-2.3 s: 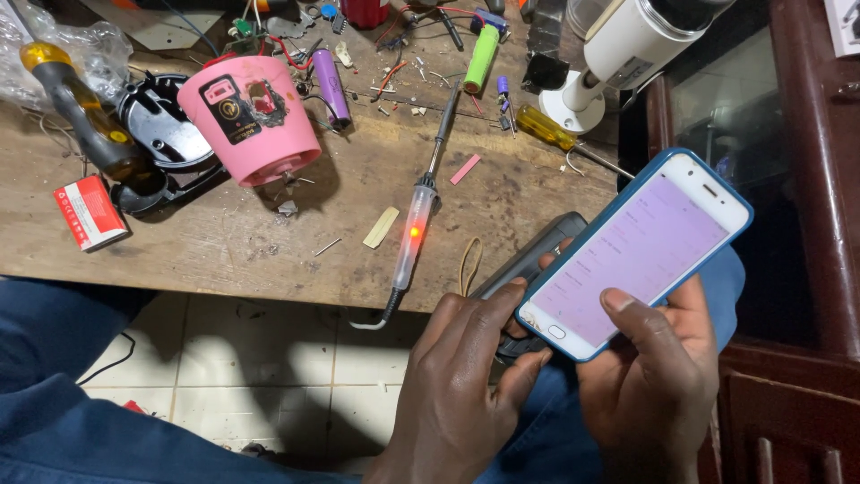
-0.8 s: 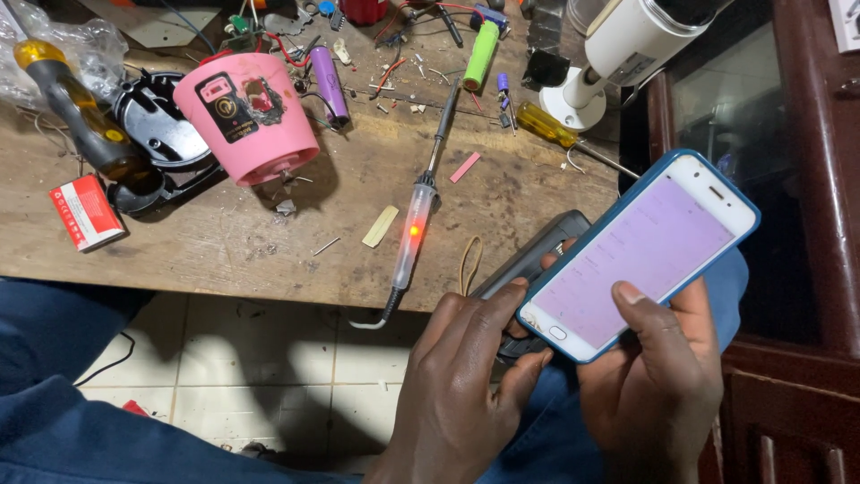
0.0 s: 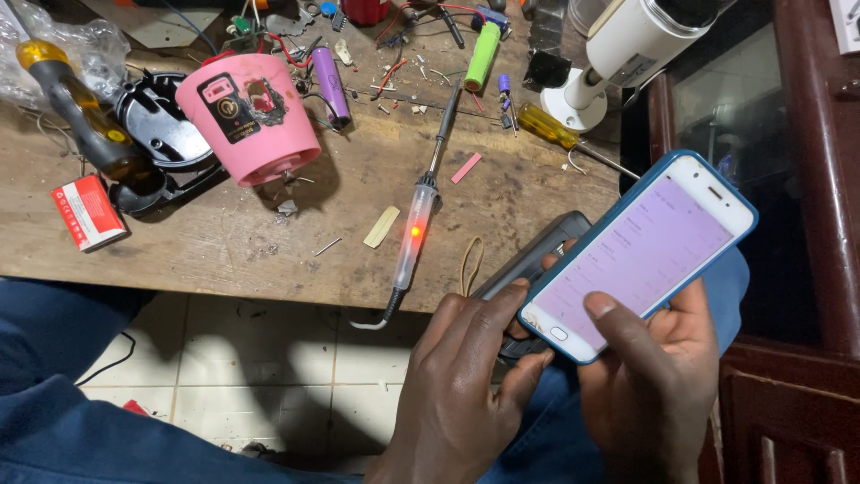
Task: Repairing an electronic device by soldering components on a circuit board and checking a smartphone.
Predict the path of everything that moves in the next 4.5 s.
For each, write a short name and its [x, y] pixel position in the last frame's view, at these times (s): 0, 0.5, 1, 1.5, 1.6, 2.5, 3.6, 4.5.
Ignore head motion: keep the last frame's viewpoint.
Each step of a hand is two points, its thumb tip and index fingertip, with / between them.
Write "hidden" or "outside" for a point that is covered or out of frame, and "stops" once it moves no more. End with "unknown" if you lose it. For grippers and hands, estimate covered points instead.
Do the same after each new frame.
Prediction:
white smartphone in blue case: [638, 255] [635, 273] [598, 294] [602, 302] [601, 297] [590, 233] stops
black power bank: [533, 278] [539, 278] [539, 294] [543, 297] [545, 290] [541, 229] stops
soldering iron with red light: [425, 196] [425, 196] [425, 196] [425, 196] [425, 196] [425, 196] [391, 128] [374, 156]
pink plastic motor housing: [250, 118] [250, 118] [250, 118] [250, 118] [250, 118] [250, 118] [263, 153] [285, 186]
small green circuit board: hidden hidden hidden hidden hidden hidden [225, 62] [287, 115]
purple cylindrical battery: [331, 86] [331, 86] [331, 86] [331, 86] [331, 86] [331, 86] [331, 86] [353, 103]
left hand: [548, 347]/[520, 284] [554, 361]/[533, 290] [567, 386]/[530, 312] [524, 378]/[553, 300] [524, 355]/[557, 293] [373, 176]/[356, 91] [290, 164]/[201, 150] [254, 138]/[290, 76]
right hand: [599, 302]/[628, 241] [666, 309]/[638, 238] [659, 299]/[606, 262] [624, 287]/[607, 249] [618, 290]/[614, 242] [666, 247]/[692, 202] [387, 144]/[380, 123] [337, 192]/[347, 155]

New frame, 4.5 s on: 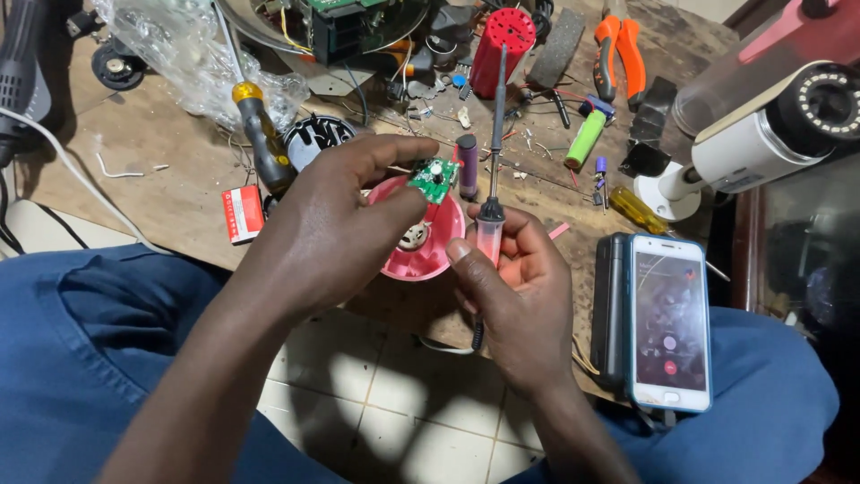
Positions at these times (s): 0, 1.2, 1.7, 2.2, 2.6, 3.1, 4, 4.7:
soldering iron with red light: [490, 221] [494, 286] [507, 281] [507, 274] [515, 269] [510, 270] stops
pink plastic motor housing: [414, 231] [415, 208] [421, 209] stops
small green circuit board: [434, 179] [418, 129] [418, 144] [419, 140] stops
purple cylindrical battery: [468, 165] [458, 168] [456, 139] [466, 137] [475, 151] stops
left hand: [412, 195]/[438, 147] [407, 136]/[414, 122] [418, 161]/[424, 119] [424, 157]/[432, 107] [411, 153]/[432, 130] [407, 149]/[428, 129] [414, 153]/[439, 124] [412, 154]/[438, 119]
right hand: [455, 245]/[465, 213] [505, 284]/[465, 310] [515, 276]/[477, 307] [493, 287]/[486, 287] [498, 288]/[511, 263] [493, 289]/[504, 266] [494, 288]/[511, 261] [490, 287]/[491, 309]

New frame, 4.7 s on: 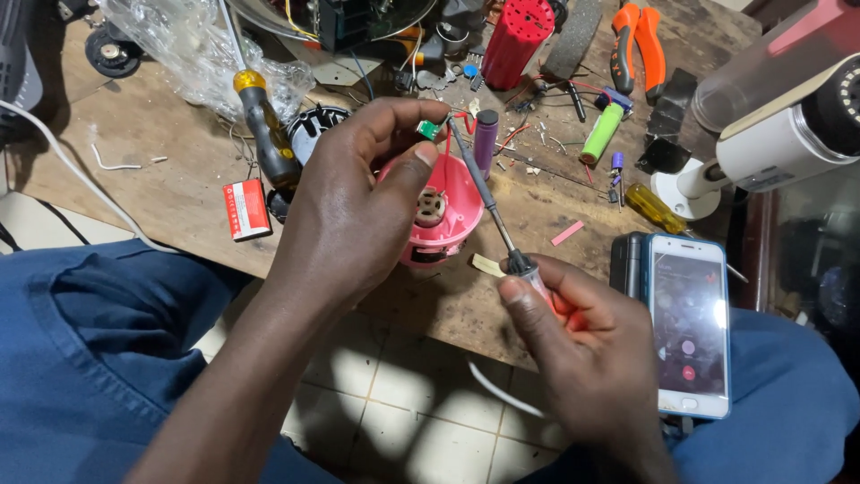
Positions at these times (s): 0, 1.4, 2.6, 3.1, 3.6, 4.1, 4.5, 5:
soldering iron with red light: [523, 272] [522, 271] [522, 268] [528, 263] [524, 260] stops
purple cylindrical battery: [485, 141] [485, 141] [470, 126] [474, 133] [471, 134] [478, 141] [466, 133] [463, 131]
left hand: [426, 149]/[453, 112] [421, 145]/[453, 117] [444, 151]/[444, 111] [448, 141]/[466, 129] [438, 144]/[457, 168] [435, 133]/[460, 152] [441, 135]/[466, 135] [441, 147]/[460, 123]
right hand: [504, 290]/[505, 313] [506, 289]/[505, 309] [506, 286]/[519, 258] [511, 283]/[535, 246] [522, 283]/[533, 242] [511, 293]/[546, 258] [530, 276]/[541, 264] [523, 282]/[546, 265]

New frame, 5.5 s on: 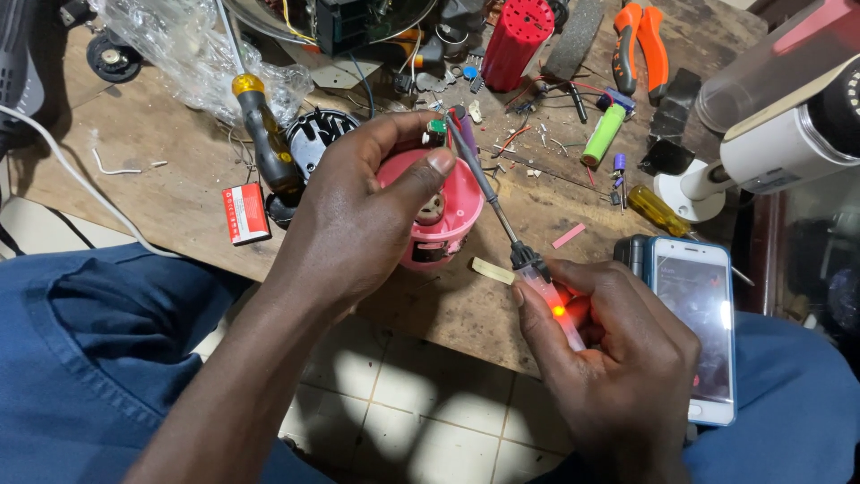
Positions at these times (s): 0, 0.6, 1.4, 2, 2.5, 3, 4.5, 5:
small green circuit board: [437, 128] [439, 139] [441, 144] stops
left hand: [445, 155]/[455, 125] [453, 164]/[455, 122] [455, 171]/[449, 124] [458, 170]/[451, 124] [458, 172]/[451, 126] [458, 172]/[451, 126] [458, 170]/[450, 126] [453, 174]/[439, 136]

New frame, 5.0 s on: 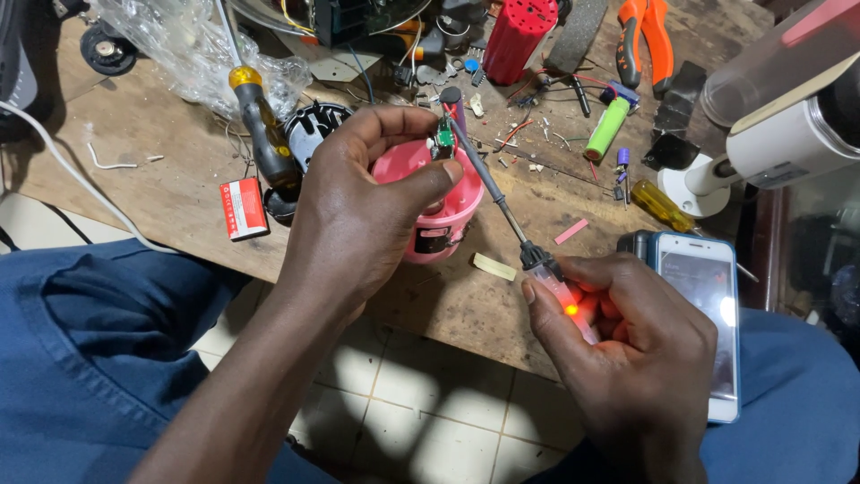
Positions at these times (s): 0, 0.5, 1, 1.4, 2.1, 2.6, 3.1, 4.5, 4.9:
small green circuit board: [445, 138] [446, 138] [445, 139] [445, 139] [435, 123] [436, 121] [440, 128] stops
purple cylindrical battery: [454, 116] [457, 115] [457, 117] [463, 120] [477, 138] [475, 140] [473, 132] [469, 122] [467, 121]
left hand: [454, 168]/[440, 129] [457, 166]/[444, 129] [455, 166]/[448, 131] [454, 166]/[453, 127] [434, 145]/[449, 133] [434, 142]/[453, 122] [440, 155]/[455, 117] [441, 163]/[454, 117] [443, 162]/[453, 115]
right hand: [529, 288]/[555, 275] [533, 292]/[551, 279] [535, 291]/[549, 286] [540, 289]/[548, 291] [545, 285]/[544, 294] [546, 285]/[543, 291] [551, 283]/[546, 302] [545, 283]/[539, 294] [530, 287]/[538, 295]

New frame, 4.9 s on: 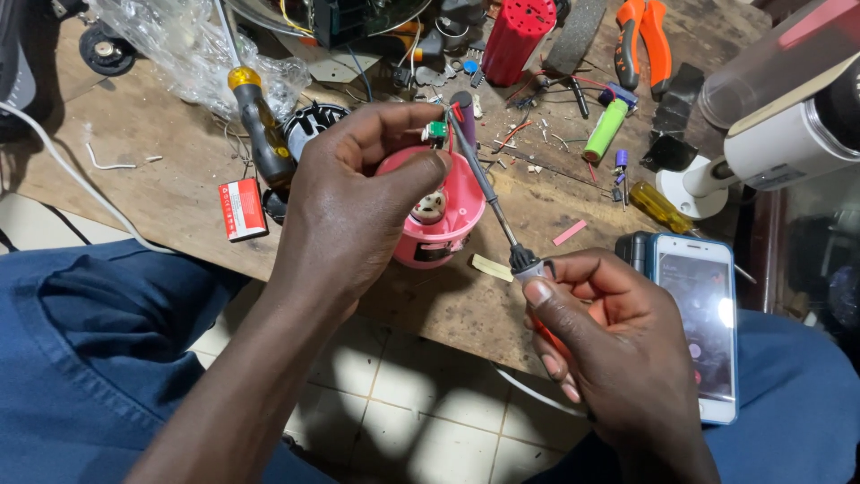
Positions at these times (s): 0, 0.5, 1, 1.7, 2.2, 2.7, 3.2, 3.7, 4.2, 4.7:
soldering iron with red light: [527, 266] [529, 267] [529, 266] [542, 268] [551, 268] [543, 271] [556, 271] [560, 272] [551, 271] [545, 267]
purple cylindrical battery: [464, 121] [462, 120] [458, 120] [467, 120] [471, 123] [468, 120] [469, 124] [448, 111] [449, 113] [444, 106]
left hand: [440, 162]/[450, 115] [444, 163]/[447, 130] [448, 164]/[442, 127] [437, 171]/[453, 130] [443, 175]/[451, 140] [440, 172]/[454, 136] [448, 168]/[442, 112] [432, 166]/[429, 79] [432, 169]/[432, 83] [427, 165]/[434, 73]
right hand: [527, 287]/[535, 295] [531, 286]/[537, 295] [529, 288]/[542, 285] [541, 292]/[560, 276] [547, 299]/[568, 279] [545, 294]/[558, 285] [560, 288]/[570, 295] [566, 290]/[573, 296] [554, 292]/[562, 291] [541, 293]/[565, 271]

